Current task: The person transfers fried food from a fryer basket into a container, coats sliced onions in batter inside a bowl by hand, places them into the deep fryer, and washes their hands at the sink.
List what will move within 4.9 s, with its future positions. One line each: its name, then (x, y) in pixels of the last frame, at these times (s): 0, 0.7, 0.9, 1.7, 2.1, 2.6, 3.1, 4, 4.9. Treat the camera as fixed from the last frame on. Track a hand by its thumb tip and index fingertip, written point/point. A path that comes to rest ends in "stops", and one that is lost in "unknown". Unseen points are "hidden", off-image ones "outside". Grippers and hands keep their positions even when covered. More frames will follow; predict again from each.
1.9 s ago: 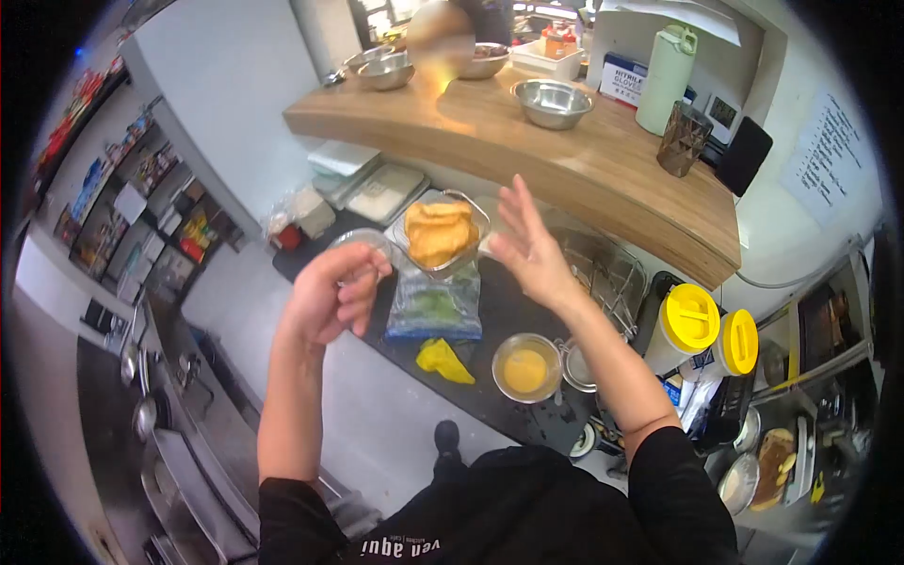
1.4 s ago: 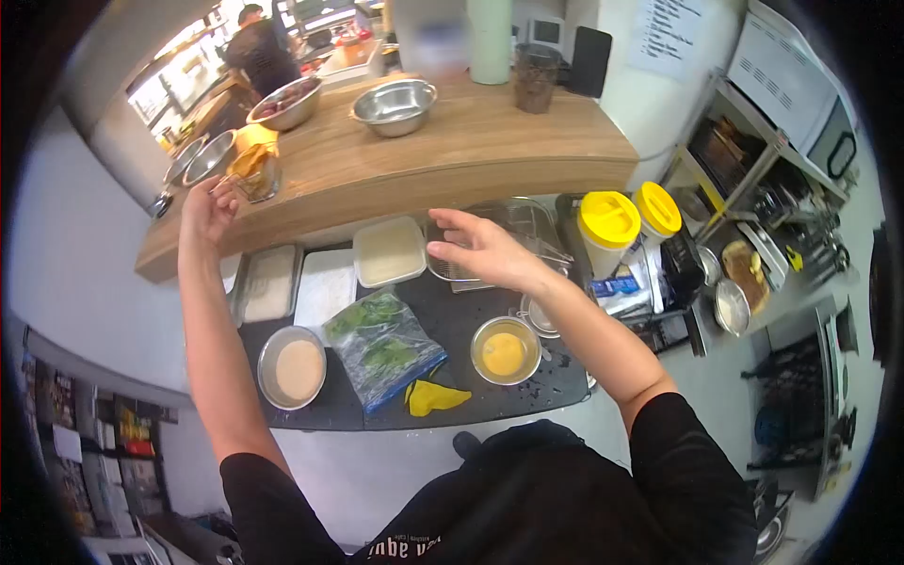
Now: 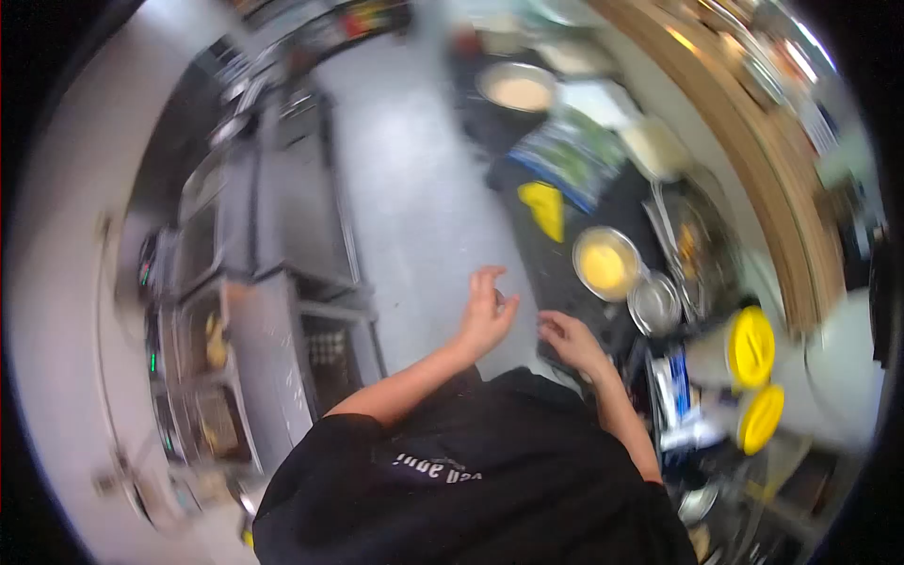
left hand: (512, 296)/(500, 269) (215, 347)/(233, 332) (216, 335)/(221, 331) (219, 338)/(233, 314) (450, 317)/(467, 306) (624, 507)/(625, 493) (633, 548)/(635, 531) (658, 524)/(662, 509) (685, 510)/(692, 497)
right hand: (545, 332)/(542, 317) (350, 379)/(348, 369) (364, 375)/(364, 364) (399, 376)/(400, 362) (533, 471)/(544, 457) outside outside (696, 495)/(700, 494) (687, 498)/(696, 493)

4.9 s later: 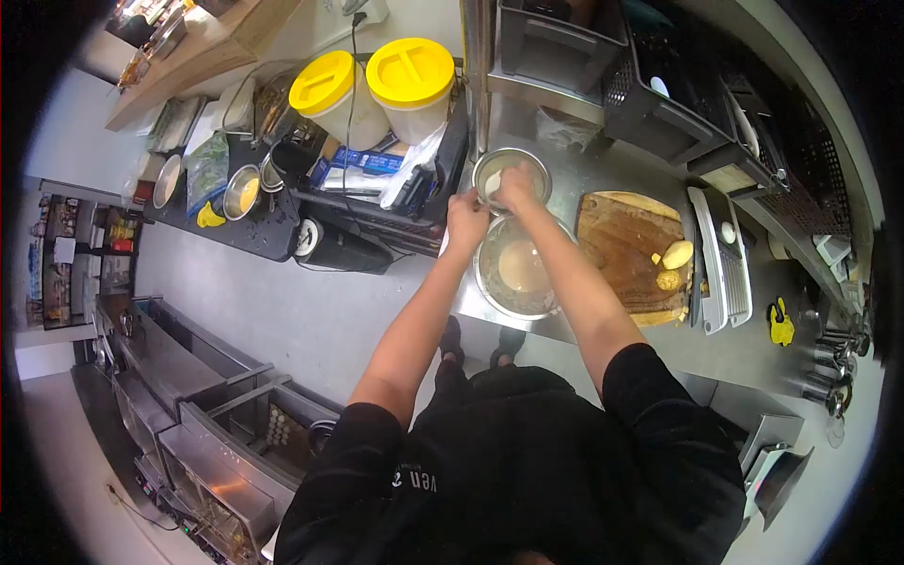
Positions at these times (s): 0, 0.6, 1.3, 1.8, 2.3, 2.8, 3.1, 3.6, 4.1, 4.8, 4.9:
white onion slice: (497, 184) (505, 192) (531, 272) (531, 270) (532, 267) (532, 275) (532, 272) (530, 250) hidden hidden hidden
white onion slice: hidden hidden hidden hidden hidden hidden hidden hidden (496, 190) (523, 229) (525, 248)
left hand: (487, 207)/(477, 190) (491, 202)/(478, 185) (526, 271)/(521, 263) (522, 261)/(519, 254) (526, 260)/(520, 256) (528, 266)/(521, 261) (528, 265)/(524, 263) (516, 243)/(513, 236) (469, 208)/(465, 200) (514, 226)/(513, 217) (517, 241)/(516, 233)
right hand: (495, 198)/(504, 183) (505, 193)/(508, 182) (531, 273)/(532, 264) (529, 268)/(530, 261) (531, 264)/(532, 263) (535, 265)/(532, 262) (539, 264)/(535, 259) (539, 251)/(546, 240) (499, 200)/(498, 174) (526, 227)/(523, 216) (526, 245)/(525, 237)

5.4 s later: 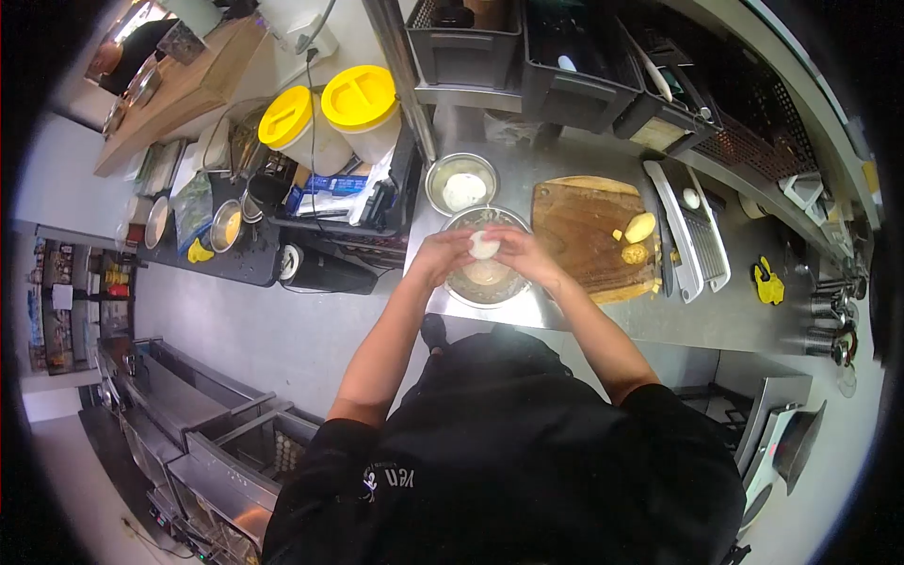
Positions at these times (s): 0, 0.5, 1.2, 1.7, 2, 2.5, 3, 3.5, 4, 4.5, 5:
white onion slice: (483, 246) (488, 241) (481, 240) (482, 245) (485, 246) (487, 252) (483, 260) (497, 263) (495, 261) stops
left hand: (470, 239)/(473, 235) (470, 243)/(476, 236) (466, 238)/(469, 224) (469, 240)/(470, 235) (468, 240)/(470, 234) (473, 247)/(474, 238) (470, 252)/(476, 240) (485, 257)/(486, 256) (489, 265)/(486, 258) (483, 261)/(480, 256) (463, 249)/(467, 247)
right hand: (491, 254)/(486, 238) (488, 243)/(485, 223) (480, 225)/(474, 219) (471, 252)/(471, 233) (480, 254)/(483, 231) (484, 265)/(485, 243) (484, 271)/(487, 253) (499, 262)/(496, 252) (496, 262)/(494, 257) (491, 257)/(493, 260) (503, 262)/(510, 261)

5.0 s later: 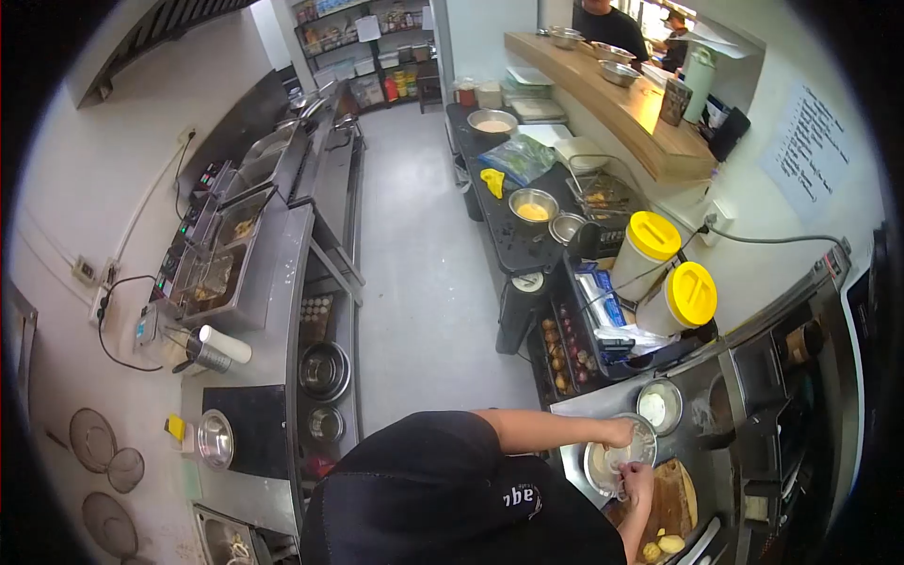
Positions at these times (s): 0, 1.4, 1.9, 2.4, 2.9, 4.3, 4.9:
white onion slice: (626, 459) (636, 440) (628, 448) (622, 449) (635, 450) hidden hidden
thin onion slice: hidden hidden hidden hidden hidden (668, 408) (624, 455)
left hand: (628, 438)/(627, 439) (636, 438)/(639, 433) (631, 443)/(637, 441) (628, 443)/(633, 442) (633, 445)/(636, 442) (669, 401)/(663, 405) (620, 448)/(620, 445)
right hand: (621, 468)/(622, 472) (637, 442)/(634, 441) (599, 461)/(605, 469) (604, 468)/(607, 468) (635, 452)/(633, 456) (673, 417)/(673, 412) (624, 454)/(622, 455)

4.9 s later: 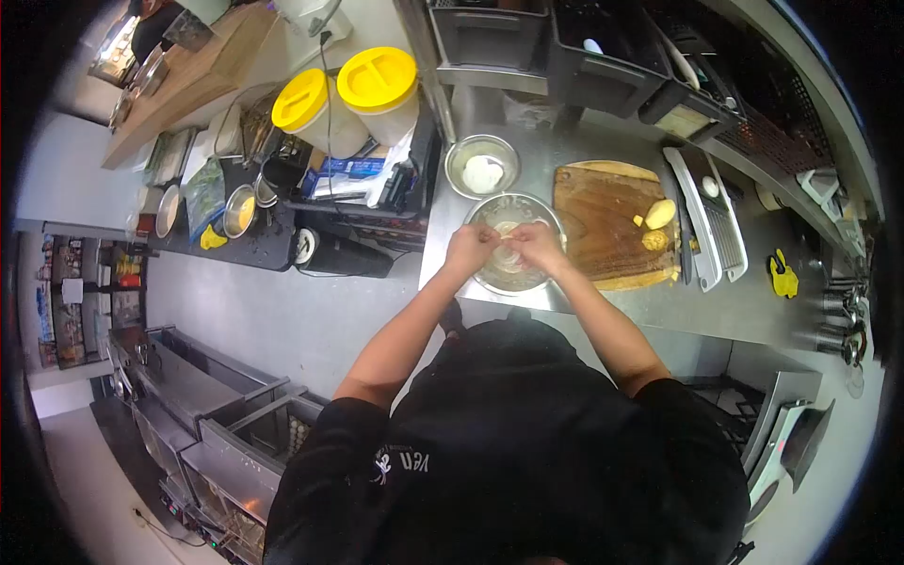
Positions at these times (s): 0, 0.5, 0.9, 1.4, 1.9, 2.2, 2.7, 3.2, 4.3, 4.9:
thin onion rings: hidden hidden hidden (485, 165) (500, 228) (497, 225) hidden hidden hidden hidden
left hand: (497, 241)/(494, 238) (506, 241)/(506, 241) (499, 245)/(499, 240) (489, 231)/(489, 225) (483, 221)/(483, 218) (485, 227)/(486, 220) (496, 228)/(497, 228) (487, 243)/(490, 238) (493, 248)/(499, 245) (466, 213)/(467, 207)
right hand: (505, 241)/(507, 241) (532, 241)/(535, 240) (493, 174)/(495, 171) (493, 159)/(497, 155) (506, 216)/(506, 221) (507, 223)/(509, 226) (488, 162)/(490, 162) (529, 208)/(527, 206) (522, 225)/(526, 226) (483, 172)/(490, 166)

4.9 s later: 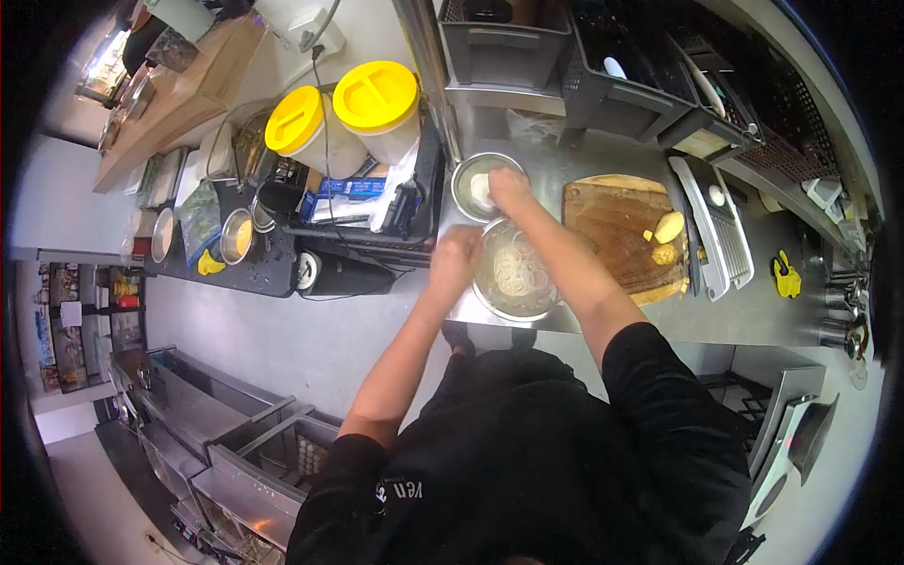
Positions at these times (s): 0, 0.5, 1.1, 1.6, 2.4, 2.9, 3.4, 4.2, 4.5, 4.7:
white onion slice: (483, 186) (526, 250) (533, 256) hidden hidden hidden hidden hidden hidden hidden
left hand: (479, 241)/(479, 234) (517, 254)/(517, 250) (528, 260)/(527, 255) (511, 260)/(512, 259) (499, 255)/(499, 255) (527, 271)/(520, 265) (512, 257)/(513, 258) (511, 281)/(515, 277) (513, 282)/(515, 279) (504, 273)/(511, 269)
right hand: (490, 192)/(497, 185) (528, 250)/(528, 249) (537, 263)/(542, 260) (558, 243)/(565, 231) (544, 247)/(544, 247) (562, 256)/(562, 252) (549, 271)/(552, 268) (541, 264)/(543, 261) (515, 206)/(520, 205) (490, 192)/(500, 188)

